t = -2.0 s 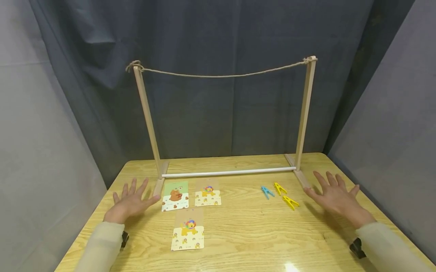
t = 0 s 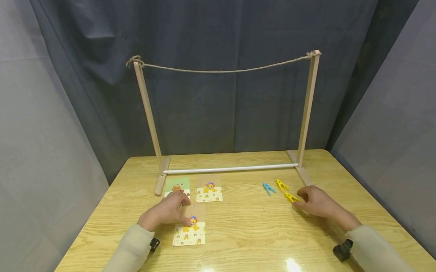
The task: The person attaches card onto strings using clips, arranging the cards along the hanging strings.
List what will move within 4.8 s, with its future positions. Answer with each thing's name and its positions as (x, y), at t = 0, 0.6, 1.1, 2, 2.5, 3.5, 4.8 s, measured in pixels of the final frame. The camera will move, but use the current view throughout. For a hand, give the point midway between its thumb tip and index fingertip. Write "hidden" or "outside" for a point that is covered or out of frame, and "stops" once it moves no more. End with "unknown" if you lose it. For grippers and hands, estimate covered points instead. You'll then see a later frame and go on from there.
tan lion card: (190, 225) (190, 226) (189, 225) (187, 217) (188, 212) (190, 195) (183, 147)
yellow clothespin: (292, 198) (292, 198) (293, 198) (287, 184) (283, 178) (271, 165) (251, 130)
left hand: (198, 212) (198, 212) (197, 211) (195, 200) (195, 195) (195, 180) (182, 140)
right hand: (299, 197) (300, 201) (302, 200) (295, 184) (292, 178) (281, 165) (259, 127)

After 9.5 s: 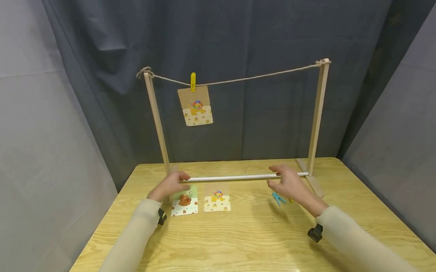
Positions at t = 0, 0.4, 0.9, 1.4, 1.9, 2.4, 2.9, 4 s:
green bear card: (185, 200) (185, 200) (185, 200) (185, 202) (186, 204) (187, 201) (188, 198) (206, 161)
blue clothespin: (279, 199) (279, 199) (279, 197) (277, 197) (277, 198) (276, 194) (279, 183) (275, 136)
left hand: (198, 181) (194, 187) (192, 190) (193, 192) (193, 193) (193, 188) (195, 183) (211, 151)
right hand: (273, 173) (278, 188) (280, 197) (281, 199) (281, 199) (281, 194) (284, 184) (283, 135)

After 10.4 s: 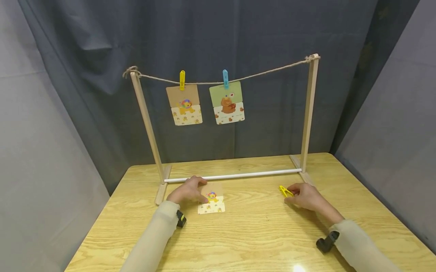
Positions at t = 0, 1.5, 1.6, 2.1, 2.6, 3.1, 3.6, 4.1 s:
tan lion card: (211, 198) (211, 199) (212, 198) (217, 192) (226, 180) (241, 161) (256, 139) (270, 125)
yellow clothespin: (286, 192) (288, 183) (289, 180) (289, 163) (293, 145) (295, 123) (292, 89) (283, 66)
left hand: (214, 190) (214, 186) (215, 185) (220, 178) (228, 168) (242, 152) (255, 129) (267, 115)
right hand: (291, 193) (294, 184) (294, 181) (296, 162) (301, 147) (304, 126) (304, 88) (292, 60)

